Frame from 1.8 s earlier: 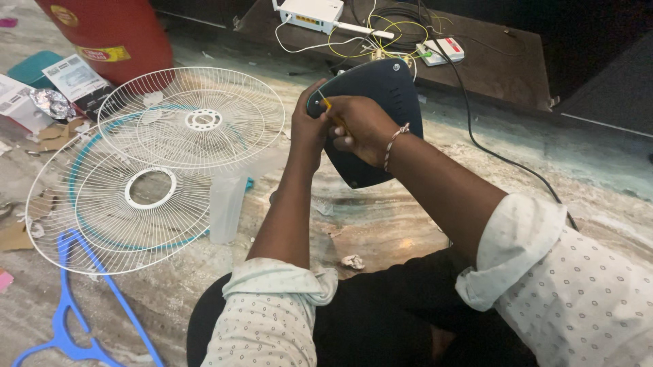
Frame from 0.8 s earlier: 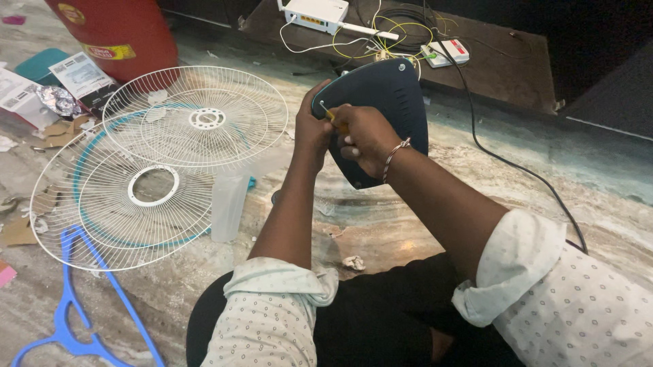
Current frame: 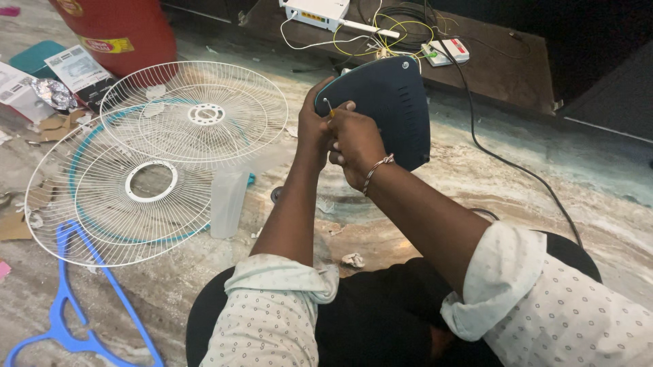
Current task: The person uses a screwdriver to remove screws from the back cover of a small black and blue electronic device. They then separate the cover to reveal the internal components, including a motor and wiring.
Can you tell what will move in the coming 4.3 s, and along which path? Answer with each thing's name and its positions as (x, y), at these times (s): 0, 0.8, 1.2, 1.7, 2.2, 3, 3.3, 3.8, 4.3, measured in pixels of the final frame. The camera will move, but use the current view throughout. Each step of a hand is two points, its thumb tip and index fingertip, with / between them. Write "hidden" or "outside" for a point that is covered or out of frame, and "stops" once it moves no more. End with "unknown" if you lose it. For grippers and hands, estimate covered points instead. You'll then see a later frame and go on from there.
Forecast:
yellow-handled screwdriver: (334, 113) (336, 113) (341, 116) (346, 121) (348, 113) (351, 99) (354, 89) (363, 99) (361, 98)
left hand: (355, 104)/(333, 80) (345, 113)/(334, 83) (348, 105)/(336, 79) (351, 107)/(334, 82) (354, 107)/(338, 81) (352, 102)/(339, 79) (359, 105)/(343, 84) stops
right hand: (331, 121)/(330, 124) (337, 114)/(330, 123) (335, 124)/(341, 126) (342, 115)/(339, 117) (340, 120)/(345, 122) (343, 103)/(356, 90) (354, 96)/(369, 77) (363, 98)/(369, 89) (359, 97)/(365, 90)

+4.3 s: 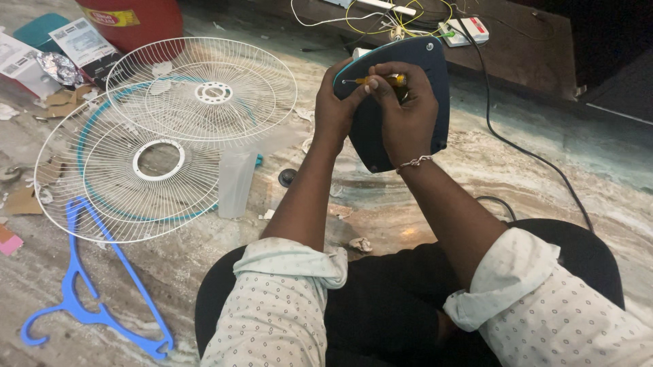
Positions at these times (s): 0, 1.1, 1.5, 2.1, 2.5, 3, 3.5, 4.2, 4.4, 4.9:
yellow-handled screwdriver: (375, 81) (365, 86) (346, 98) (364, 63) (361, 84) (356, 79) (355, 77) (347, 77) (350, 74) (357, 68)
left hand: (372, 88)/(354, 61) (367, 88)/(355, 63) (350, 78)/(352, 61) (369, 88)/(353, 62) (364, 95)/(353, 61) (369, 86)/(352, 63) (362, 91)/(350, 65) (359, 87)/(349, 62) (358, 81)/(348, 61) (363, 85)/(348, 58)
right hand: (374, 80)/(381, 72) (349, 89)/(355, 76) (333, 101)/(337, 87) (367, 72)/(360, 47) (352, 92)/(350, 77) (352, 90)/(351, 68) (357, 89)/(348, 64) (349, 83)/(332, 53) (348, 78)/(329, 59) (355, 75)/(350, 38)

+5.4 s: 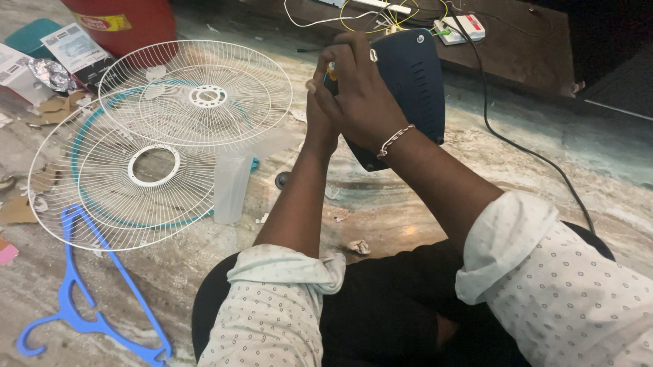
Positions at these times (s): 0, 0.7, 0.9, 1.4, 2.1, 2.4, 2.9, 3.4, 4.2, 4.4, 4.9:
left hand: (350, 81)/(330, 49) (352, 84)/(343, 59) (349, 82)/(339, 62) (349, 86)/(336, 61) (349, 84)/(336, 60) (346, 88)/(338, 62) (347, 87)/(336, 65) (347, 86)/(337, 66) (348, 88)/(336, 62) (350, 84)/(337, 68) (345, 85)/(334, 68)
right hand: (318, 89)/(328, 59) (328, 80)/(316, 55) (336, 73)/(322, 38) (346, 70)/(330, 31) (336, 76)/(316, 46) (331, 81)/(319, 58) (330, 85)/(317, 57) (327, 88)/(308, 72) (339, 81)/(322, 58) (329, 99)/(314, 75) (336, 92)/(303, 76)

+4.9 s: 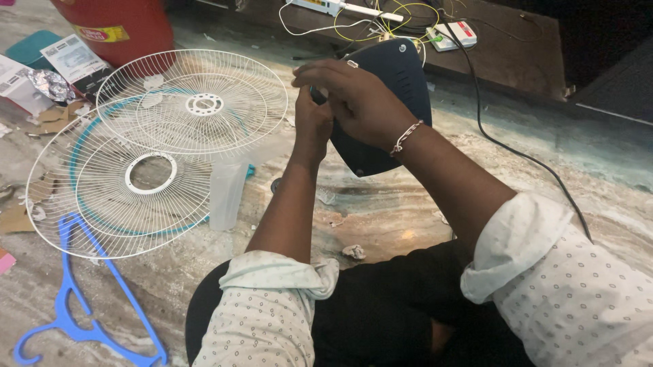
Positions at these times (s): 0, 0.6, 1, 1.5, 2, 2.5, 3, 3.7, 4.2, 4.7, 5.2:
table fan body with black and blue base: (377, 104) (380, 103) (375, 103) (374, 105) (361, 106) (355, 113) (352, 128) (346, 149) (344, 146) (344, 137) (337, 108)
yellow-handled screwdriver: (324, 84) (320, 88) (324, 81) (356, 51) (409, 56) (392, 73) (390, 93) (389, 125) (390, 121) (395, 103) (400, 62)
left hand: (342, 91)/(331, 74) (346, 91)/(334, 73) (338, 86)/(329, 69) (345, 88)/(321, 73) (311, 85)/(300, 86) (298, 93)/(290, 96) (294, 110)/(298, 130) (285, 183)/(281, 180) (276, 178)/(277, 176) (361, 190)/(353, 196) (355, 152)/(333, 157)
right hand: (332, 98)/(299, 82) (325, 103)/(311, 80) (334, 89)/(311, 69) (356, 66)/(345, 27) (367, 74)/(408, 44) (355, 87)/(392, 78) (354, 106)/(387, 90) (354, 137)/(382, 119) (354, 137)/(382, 117) (358, 114)/(385, 105) (361, 72)/(382, 74)

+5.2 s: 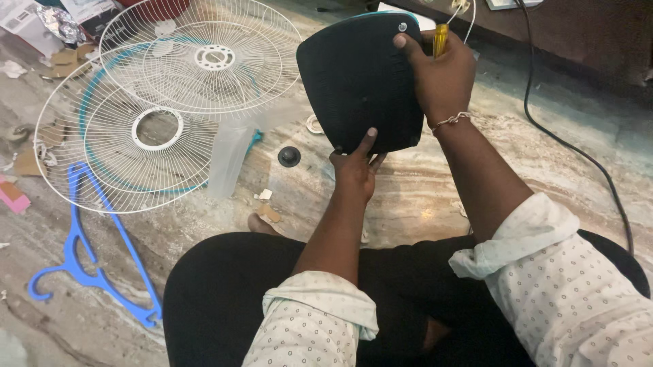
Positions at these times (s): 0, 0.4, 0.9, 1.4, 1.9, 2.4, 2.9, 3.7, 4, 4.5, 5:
table fan body with black and blue base: (361, 84) (351, 67) (346, 56) (342, 49) (341, 48) (340, 49) (341, 49) (343, 47) stops
yellow-handled screwdriver: (442, 35) (431, 15) (431, 60) (429, 69) (418, 80) (412, 96) (410, 105) (405, 114) (406, 111) (410, 103) (402, 101)
left hand: (376, 134)/(349, 136) (374, 119)/(356, 108) (372, 99)/(345, 93) (371, 97)/(346, 90) (377, 93)/(360, 81) (375, 95)/(346, 92) (375, 95)/(353, 86) (378, 96)/(349, 93) stops
right hand: (395, 43)/(418, 47) (396, 16)/(409, 14) (457, 19)/(431, 42) (401, 67)/(399, 67) (392, 76)/(392, 75) (410, 93)/(405, 102) (413, 95)/(407, 99) (400, 117)/(409, 122) (403, 118)/(412, 123) (414, 103)/(417, 120) (403, 101)/(414, 125)

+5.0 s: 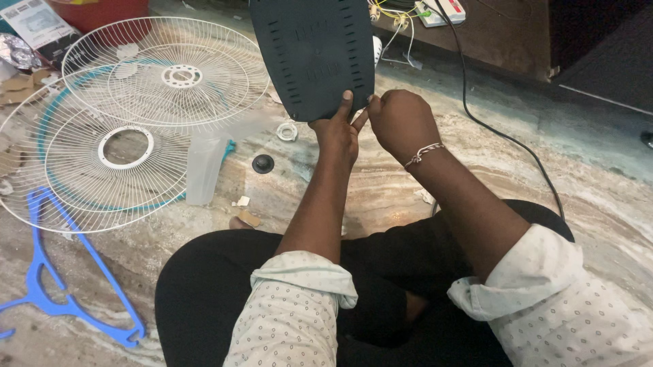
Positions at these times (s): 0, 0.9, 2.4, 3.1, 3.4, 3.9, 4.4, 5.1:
yellow-handled screwdriver: (371, 99) (370, 87) (379, 81) (385, 77) (377, 86) (385, 81) (363, 97) hidden
left hand: (351, 95)/(320, 91) (351, 94)/(325, 87) (358, 91)/(331, 84) (353, 92)/(326, 90) (351, 92)/(327, 89) (350, 91)/(320, 88) (349, 91)/(336, 83) (353, 91)/(330, 87)
right hand: (373, 98)/(384, 121) (361, 96)/(372, 83) (375, 78)/(366, 62) (388, 77)/(383, 55) (378, 90)/(368, 76) (382, 86)/(377, 68) (364, 101)/(354, 86) (366, 92)/(360, 78)

